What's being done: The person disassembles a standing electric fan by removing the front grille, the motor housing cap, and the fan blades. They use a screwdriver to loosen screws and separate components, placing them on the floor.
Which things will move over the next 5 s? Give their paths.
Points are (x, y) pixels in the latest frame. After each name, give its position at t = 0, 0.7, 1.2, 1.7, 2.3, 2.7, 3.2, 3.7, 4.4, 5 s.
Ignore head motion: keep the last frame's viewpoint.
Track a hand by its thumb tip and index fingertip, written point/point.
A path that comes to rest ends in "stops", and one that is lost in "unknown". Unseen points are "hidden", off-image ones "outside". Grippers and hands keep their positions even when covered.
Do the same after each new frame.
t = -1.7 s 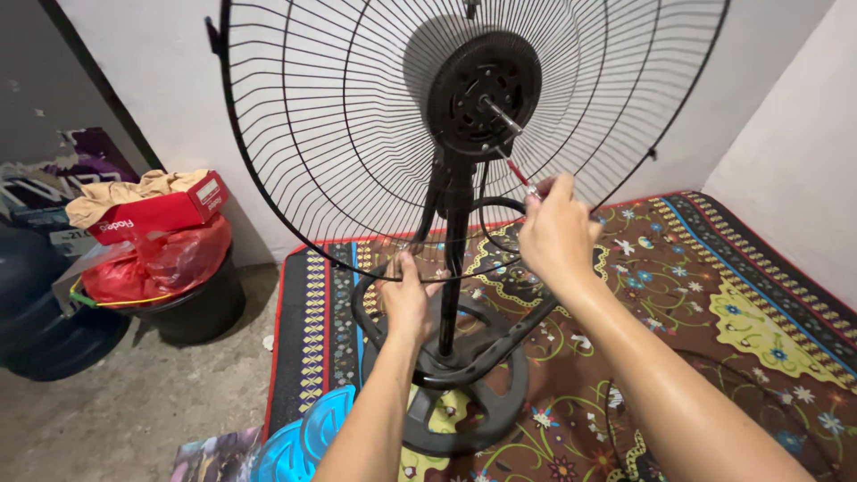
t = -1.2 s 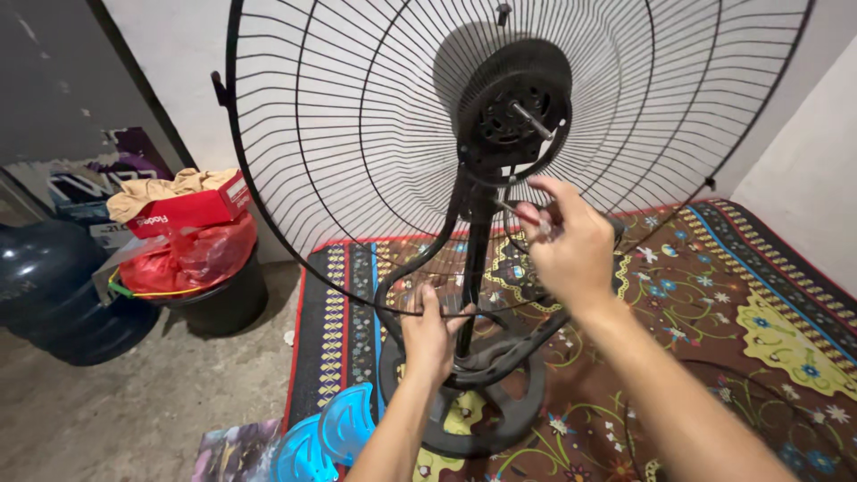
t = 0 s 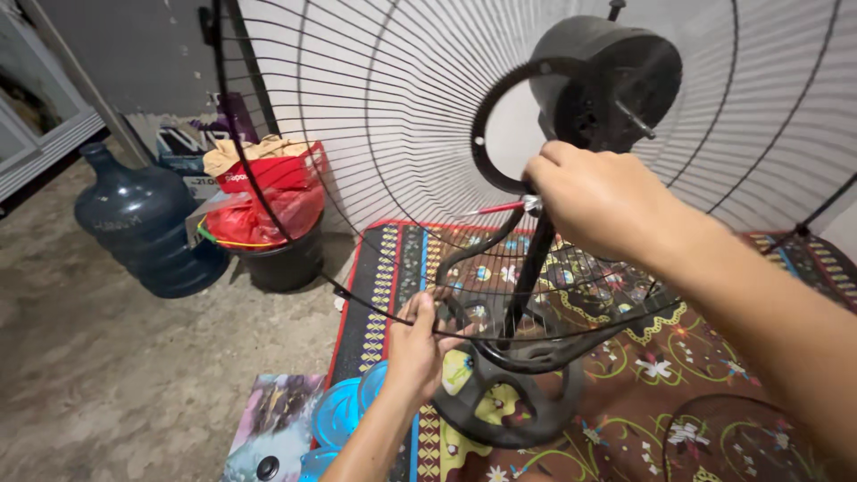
round black wire fan grille: (538, 127) (375, 109) (137, 325) outside outside outside outside outside outside hidden
red screwdriver with clear handle: (516, 206) (402, 224) (222, 381) outside outside outside outside outside (263, 376) (537, 258)
left hand: (425, 294)/(447, 293) (332, 346)/(362, 334) outside outside outside outside outside outside (182, 453)/(186, 442) (522, 320)/(522, 311)
right hand: (560, 199)/(542, 176) (413, 174)/(406, 159) (245, 366)/(220, 360) outside outside outside outside outside (270, 392)/(274, 394) (541, 282)/(542, 272)

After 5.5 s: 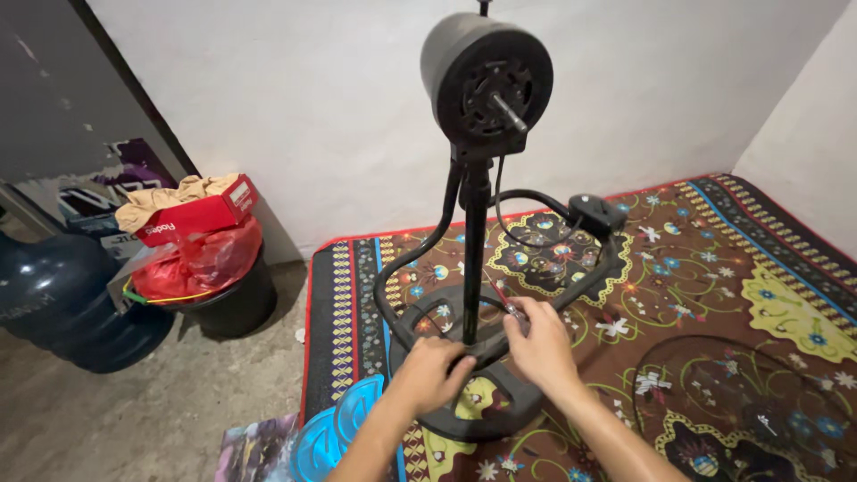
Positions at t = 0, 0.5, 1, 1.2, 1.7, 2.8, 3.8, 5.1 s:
red screwdriver with clear handle: (512, 308) (515, 246) (548, 160) (550, 161) (543, 152) (535, 138) stops
left hand: (473, 361)/(459, 364) (447, 285)/(441, 279) (463, 168)/(435, 164) (466, 162)/(451, 165) (481, 155)/(457, 157) (477, 149)/(457, 164) stops
right hand: (509, 314)/(513, 299) (522, 260)/(529, 260) (555, 166)/(566, 178) (555, 166)/(565, 174) (542, 164)/(559, 166) (536, 152)/(554, 165) (554, 138)/(541, 161) (555, 134)/(553, 158)

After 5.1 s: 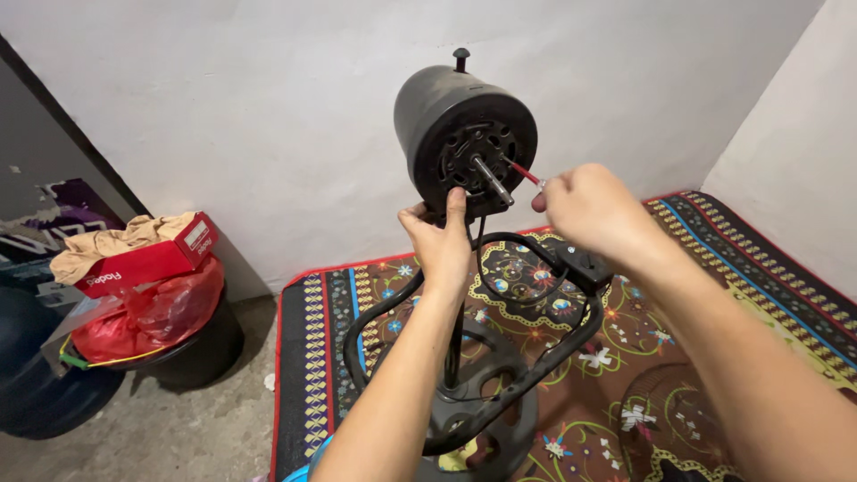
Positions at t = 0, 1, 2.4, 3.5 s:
left hand: (459, 191)/(431, 204) (453, 189)/(428, 203) (448, 191)/(425, 204) (461, 236)/(493, 225)
right hand: (552, 177)/(549, 204) (527, 186)/(536, 163) (538, 180)/(539, 166) (548, 189)/(553, 169)

